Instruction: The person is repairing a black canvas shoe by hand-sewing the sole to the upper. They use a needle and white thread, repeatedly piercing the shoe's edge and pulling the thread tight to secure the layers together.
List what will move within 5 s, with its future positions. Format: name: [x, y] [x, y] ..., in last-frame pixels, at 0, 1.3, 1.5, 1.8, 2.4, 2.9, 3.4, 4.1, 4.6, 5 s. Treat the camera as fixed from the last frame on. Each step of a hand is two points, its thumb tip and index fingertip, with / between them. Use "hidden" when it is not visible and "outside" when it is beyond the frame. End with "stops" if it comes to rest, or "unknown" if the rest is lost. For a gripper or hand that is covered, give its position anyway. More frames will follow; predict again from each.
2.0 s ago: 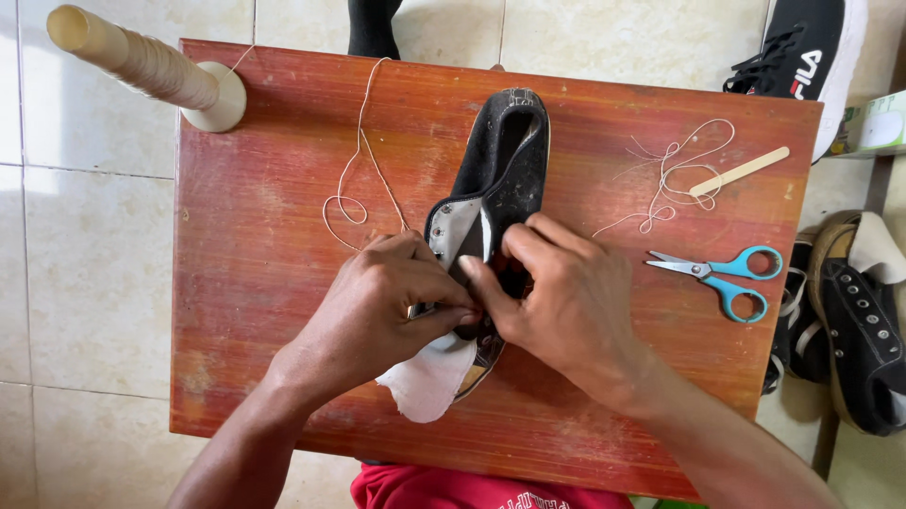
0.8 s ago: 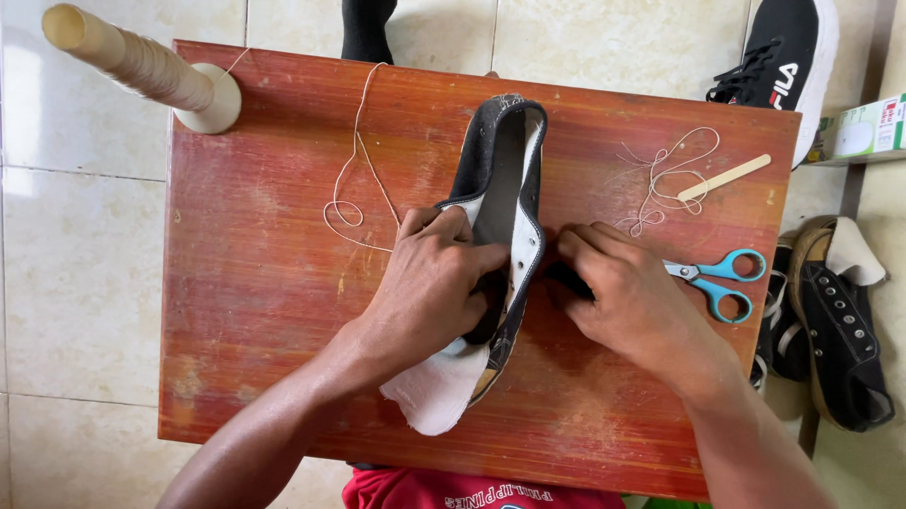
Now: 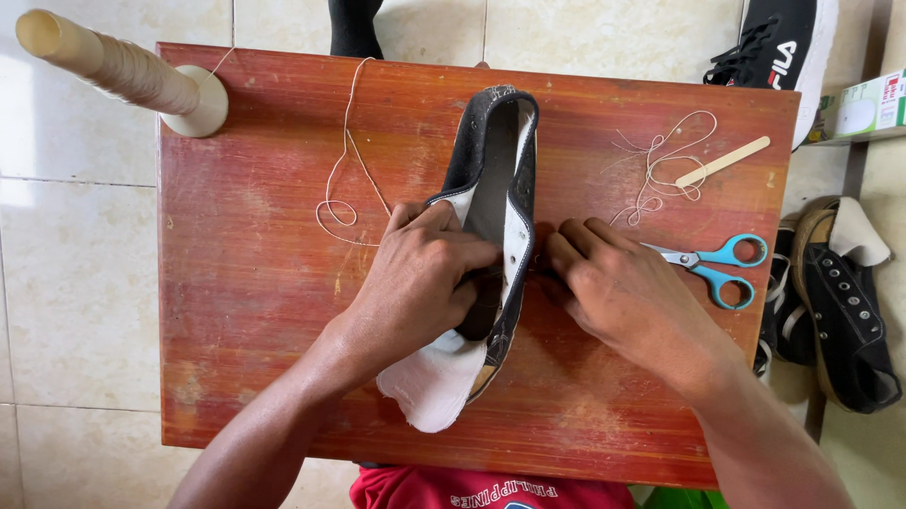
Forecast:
black-handled sewing awl: [552, 274] [606, 254] [603, 252] [614, 256] [587, 266] [581, 272] [597, 266] [815, 218] [797, 182] [646, 234]
white thread: [351, 198] [364, 197] [366, 198] [365, 197] [365, 195] [366, 197] [366, 194] [599, 246] [598, 230] [574, 245]
left hand: [463, 288]/[478, 282] [460, 276]/[488, 260] [459, 277]/[501, 253] [455, 279]/[495, 255] [453, 277]/[481, 264] [452, 273]/[476, 267] [450, 277]/[476, 270] [453, 275]/[459, 275] stops
right hand: [556, 280]/[561, 267] [554, 261]/[568, 274] [554, 254]/[564, 266] [565, 266]/[578, 276] [569, 266]/[560, 264] [574, 285]/[560, 279] [548, 284]/[549, 278] [871, 178]/[839, 182] [736, 137]/[765, 121] [602, 237]/[603, 217]

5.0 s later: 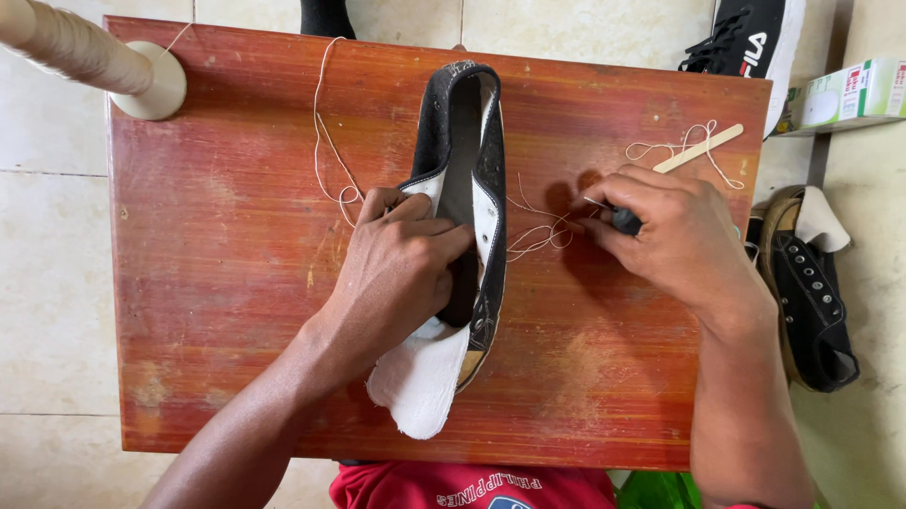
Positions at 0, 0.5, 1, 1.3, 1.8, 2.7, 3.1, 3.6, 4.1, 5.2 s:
black canvas shoe with white tongue: [462, 240] [460, 241] [457, 241] [458, 240] [456, 240] [447, 238] [452, 233] [461, 231] [462, 231] [467, 216]
black-handled sewing awl: [623, 221] [621, 216] [742, 167] [604, 226] [587, 238] [600, 259] [577, 248] [583, 244] [582, 244] [576, 246]
white thread: [552, 233] [552, 226] [572, 210] [545, 227] [533, 234] [453, 229] [522, 237] [513, 247] [509, 246] [316, 156]
left hand: [430, 268]/[439, 263] [432, 263]/[439, 264] [432, 262]/[438, 265] [428, 263]/[436, 267] [436, 230]/[435, 252] [408, 221]/[394, 213] [456, 267]/[466, 244] [446, 264]/[461, 251] [438, 274]/[454, 259] [482, 248]/[461, 265]
right hand: [580, 224]/[581, 204] [600, 210]/[607, 198] [710, 139]/[727, 134] [576, 234]/[566, 211] [587, 240]/[587, 221] [582, 262]/[589, 247] [546, 246]/[536, 211] [535, 243]/[562, 242] [549, 243]/[575, 240] [549, 252]/[540, 235]

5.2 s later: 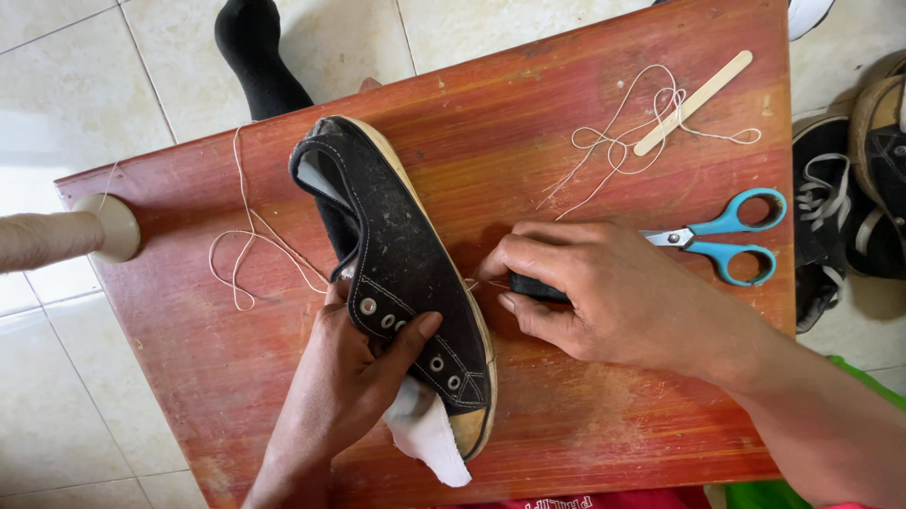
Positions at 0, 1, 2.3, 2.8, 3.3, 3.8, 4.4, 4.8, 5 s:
black canvas shoe with white tongue: [408, 283] [416, 293] [380, 324] [392, 316] [395, 315] [417, 294] stops
black-handled sewing awl: [535, 286] [504, 295] [504, 289] [499, 293] [504, 287] [503, 289] [511, 286] [526, 277] [578, 248]
white thread: [269, 247] [269, 247] [241, 259] [258, 243] [257, 246] [274, 232] [272, 234] [277, 231] [526, 256]
left hand: [433, 313]/[421, 332] [454, 325]/[424, 348] [380, 378]/[369, 380] [370, 332]/[378, 321] [406, 313]/[401, 345] [419, 310]/[421, 308] [390, 339]/[412, 310] [398, 339]/[421, 299] [399, 333]/[413, 302]
right hand: [505, 301]/[491, 283] [491, 298]/[504, 287] [501, 290]/[497, 285] [499, 292]/[495, 287] [499, 294]/[499, 280] [496, 292]/[493, 281] [498, 293]/[503, 278] [475, 298]/[521, 265] [521, 278]/[572, 254]

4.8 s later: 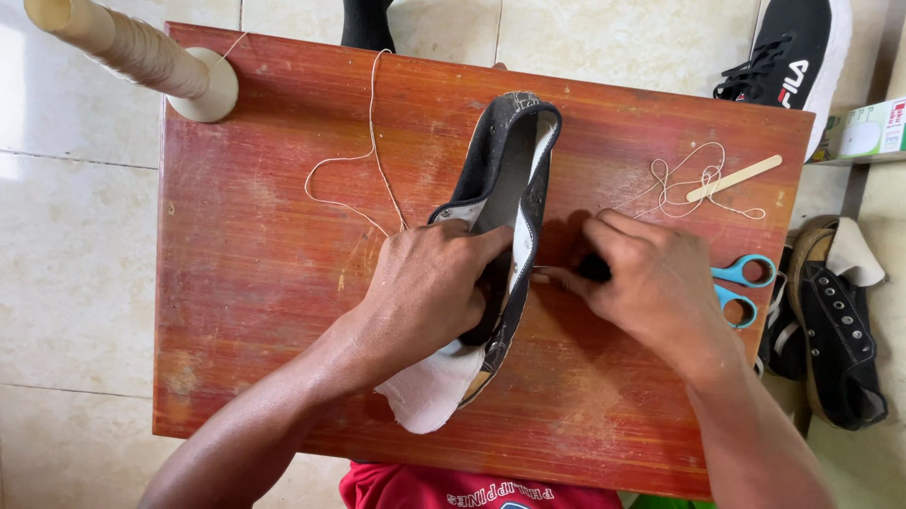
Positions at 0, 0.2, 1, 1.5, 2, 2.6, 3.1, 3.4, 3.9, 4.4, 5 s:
black canvas shoe with white tongue: [495, 254] [492, 256] [495, 256] [499, 254] [499, 255] [497, 257] [497, 256] [496, 260] [478, 290] stops
black-handled sewing awl: [592, 267] [638, 258] [591, 268] [604, 261] [625, 269] [616, 271] [594, 283] [693, 273] [754, 339] [767, 230] [758, 284]
white thread: [361, 161] [567, 262] [541, 274] [547, 271] [556, 278] [555, 267] [552, 286] [577, 271] [641, 305] [589, 261] [615, 237]
left hand: [462, 286]/[494, 258] [465, 282]/[486, 259] [475, 282]/[496, 253] [478, 280]/[509, 236] [476, 275]/[509, 237] [474, 281]/[507, 231] [474, 280]/[507, 233] [482, 260]/[494, 246] [631, 327]/[625, 289] [583, 284]/[565, 289] [584, 250]/[586, 259]
right hand: [539, 273]/[590, 257] [578, 270]/[630, 262] [565, 269]/[585, 269] [551, 273]/[555, 268] [585, 273]/[575, 257] [596, 282]/[592, 272] [565, 295]/[580, 285] [660, 267]/[661, 285] [734, 347]/[699, 340] [699, 192]/[711, 183] [733, 272]/[725, 266]

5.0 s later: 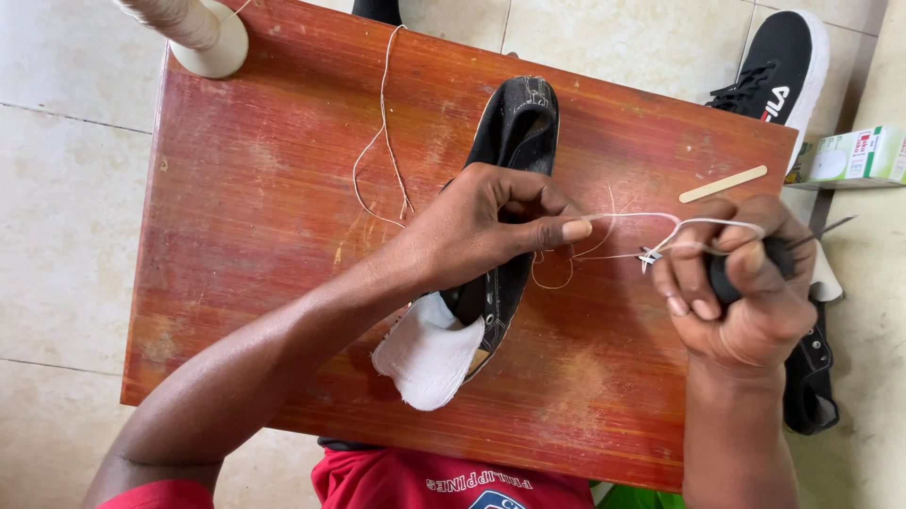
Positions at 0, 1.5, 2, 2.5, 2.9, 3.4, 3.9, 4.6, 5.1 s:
black-handled sewing awl: [750, 266] [738, 221] [594, 269] [635, 267] [612, 267] [613, 264] [614, 266] [631, 262] [609, 257]
white thread: [616, 219] [596, 234] [553, 254] [558, 268] [550, 268] [551, 267] [559, 264] [572, 247] [567, 251]
left hand: [588, 228]/[586, 240] [477, 208]/[466, 207] [488, 253]/[482, 235] [466, 253]/[466, 245] [414, 222]/[402, 205] [458, 255]/[436, 239] [478, 274]/[507, 249] [471, 262]/[493, 251] [464, 266]/[483, 264]
right hand: [728, 253]/[719, 249] [677, 195]/[700, 185] [555, 265]/[570, 265] [586, 276]/[600, 288] [563, 277]/[578, 288] [563, 271]/[577, 282] [565, 277]/[577, 280] [581, 269]/[595, 284] [565, 264]/[585, 272]

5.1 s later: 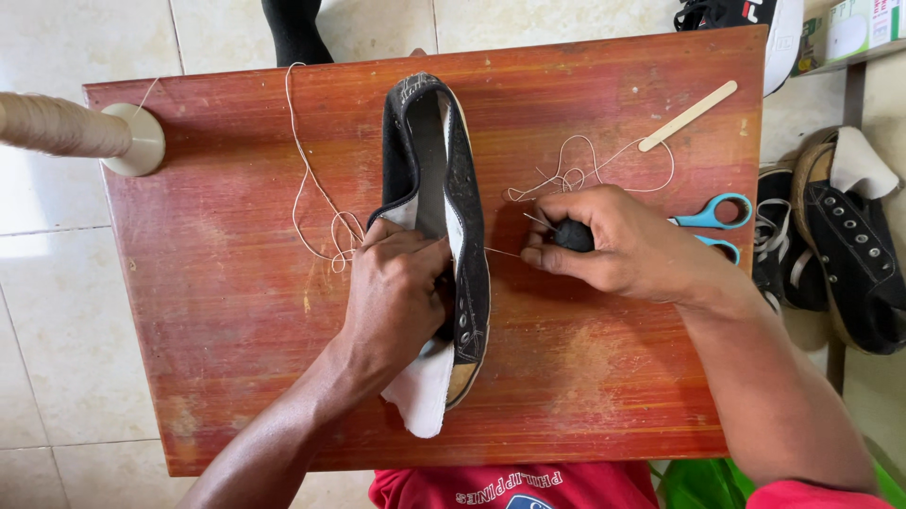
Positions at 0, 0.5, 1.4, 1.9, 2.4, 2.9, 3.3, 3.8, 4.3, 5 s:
black-handled sewing awl: [571, 236] [564, 237] [551, 240] [549, 240] [552, 243] [538, 251] [524, 248] stops
white thread: [503, 253] [508, 222] [508, 222] [508, 222] [508, 222] [508, 222] [508, 222] [400, 280] [369, 371] [289, 217]
left hand: [429, 282]/[445, 277] [495, 287]/[450, 293] [455, 277]/[445, 243] [456, 276]/[450, 243] [464, 277]/[456, 250] [484, 287]/[449, 296] [477, 305]/[445, 295] [393, 270]/[394, 254] [401, 368]/[390, 356] [451, 264]/[452, 274]
right hand: [525, 256]/[551, 258] [568, 200]/[539, 198] [509, 248]/[502, 233] [508, 247]/[504, 234] [512, 243]/[514, 240] [527, 254]/[542, 248] [505, 260]/[518, 240] [522, 254]/[524, 246] [519, 258]/[520, 248] [512, 266]/[523, 238]

